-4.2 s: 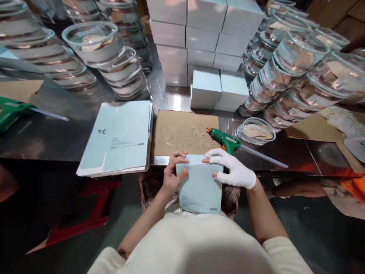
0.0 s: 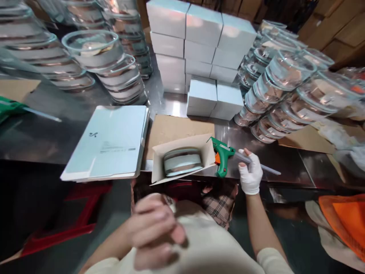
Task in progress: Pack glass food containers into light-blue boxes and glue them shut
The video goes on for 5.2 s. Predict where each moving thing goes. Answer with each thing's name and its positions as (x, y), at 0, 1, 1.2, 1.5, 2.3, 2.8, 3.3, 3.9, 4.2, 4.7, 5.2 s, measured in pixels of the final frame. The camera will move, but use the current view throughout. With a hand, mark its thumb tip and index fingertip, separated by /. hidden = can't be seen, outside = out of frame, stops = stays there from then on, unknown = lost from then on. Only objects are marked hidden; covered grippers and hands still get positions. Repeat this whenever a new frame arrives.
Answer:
green hot glue gun: (222, 154) (223, 150) (222, 151) (231, 152) (218, 165) (223, 151) (218, 150) stops
light-blue cardboard box: (182, 160) (180, 154) (173, 168) (187, 177) (187, 182) (185, 184) (184, 189) (169, 174) (166, 158) (174, 98) (174, 98)
right hand: (239, 162)/(244, 148) (218, 161)/(222, 162) (217, 162)/(221, 163) (217, 170)/(215, 176) (208, 177)/(213, 180) (221, 150)/(221, 160) (212, 171)/(200, 159) (189, 190)/(192, 174) (188, 178)/(181, 172) (176, 109)/(176, 100) (184, 147)/(178, 127)

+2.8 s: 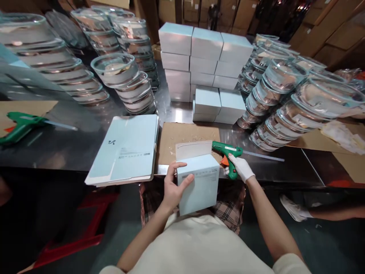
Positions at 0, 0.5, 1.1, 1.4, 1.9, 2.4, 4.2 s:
light-blue cardboard box: (198, 183) (200, 187) (183, 174) (179, 160) (181, 106) stops
light-blue cardboard box: hidden hidden hidden (120, 146) (120, 146) hidden (204, 182)
left hand: (191, 174)/(186, 166) (188, 170)/(177, 156) (168, 151)/(165, 151) (155, 138)/(153, 135) (133, 142)/(112, 129) unknown
right hand: (227, 151)/(228, 162) (224, 169)/(210, 160) (201, 190)/(203, 174) (198, 180)/(191, 174) (183, 116)/(183, 108) (196, 148)/(192, 131) (218, 182)/(218, 168)

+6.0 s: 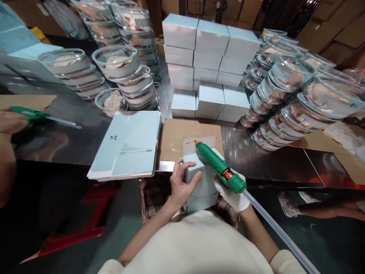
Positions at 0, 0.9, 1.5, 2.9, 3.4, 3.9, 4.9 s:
green hot glue gun: (220, 167) (232, 153) stops
light-blue cardboard box: (201, 181) (206, 190) (201, 190) hidden (178, 163) (211, 160) (196, 162)
round lidded glass container: (334, 95) (334, 95) (334, 95) hidden hidden (230, 139) hidden
left hand: (198, 172)/(194, 167) (197, 180)/(191, 172) (192, 177)/(189, 173) unknown
right hand: (214, 177)/(218, 179) (216, 162)/(212, 157) (216, 181)/(209, 169) unknown

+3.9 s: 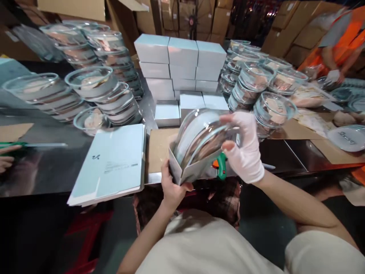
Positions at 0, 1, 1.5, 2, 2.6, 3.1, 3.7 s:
green hot glue gun: (221, 164) (217, 155) (225, 146) (203, 175) (221, 155) (210, 152) (210, 152)
light-blue cardboard box: (194, 164) (181, 167) (186, 183) (190, 187) (187, 182) (192, 185) (185, 188)
left hand: (191, 184)/(170, 156) (178, 189)/(171, 171) (177, 179)/(174, 173) (185, 175)/(181, 170) (180, 176)/(176, 170) (180, 178)/(177, 173) (173, 176)/(173, 174)
right hand: (222, 141)/(222, 113) (217, 162)/(223, 163) (221, 161)/(228, 159) (199, 185)/(201, 182) (213, 163)/(217, 165) (206, 154)/(207, 149) (200, 179)/(191, 173)

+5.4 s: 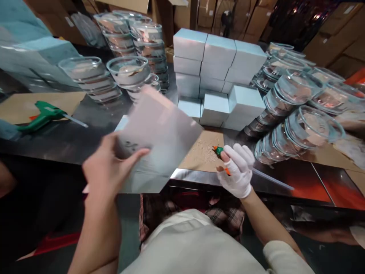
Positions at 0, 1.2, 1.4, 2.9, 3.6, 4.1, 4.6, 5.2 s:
green hot glue gun: (221, 153) (221, 153) (221, 153) (219, 184) (233, 162) stops
light-blue cardboard box: (154, 141) (206, 183) (206, 187) (203, 198) (202, 195) (201, 201) (207, 168) (200, 187)
left hand: (149, 149)/(123, 136) (193, 209)/(189, 191) (194, 210)/(189, 192) (201, 182)/(198, 176) (194, 183)/(191, 176) (189, 184)/(188, 178) (170, 173)/(162, 167) (187, 193)/(176, 170)
right hand: (217, 164)/(216, 151) (216, 195)/(217, 174) (224, 188)/(221, 176) (212, 192)/(216, 191) (235, 164)/(236, 167) (214, 197)/(208, 181) (227, 193)/(221, 188) (344, 81)/(331, 111)

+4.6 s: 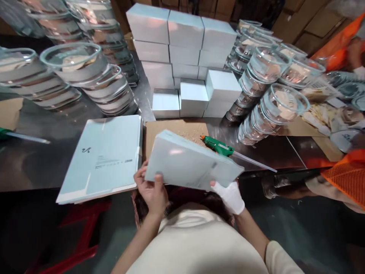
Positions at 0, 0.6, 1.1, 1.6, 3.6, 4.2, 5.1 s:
green hot glue gun: (218, 147) (218, 147) (218, 147) hidden (214, 175) (226, 160) (214, 151)
light-blue cardboard box: (191, 161) (186, 181) (175, 173) (198, 170) (191, 192) (191, 184) (191, 192)
round lidded glass container: (285, 104) (283, 105) (285, 98) (257, 107) hidden hidden hidden
left hand: (153, 175)/(144, 170) (175, 191)/(158, 170) (170, 192)/(147, 171) (203, 182)/(182, 157) (188, 176)/(183, 170) (185, 177)/(180, 171) (177, 179)/(167, 167)
right hand: (215, 181)/(210, 177) (307, 55)/(299, 86) (277, 83)/(292, 94) (259, 110)/(283, 71) (207, 189)/(207, 183) (218, 173)/(221, 172) (212, 189)/(199, 173)

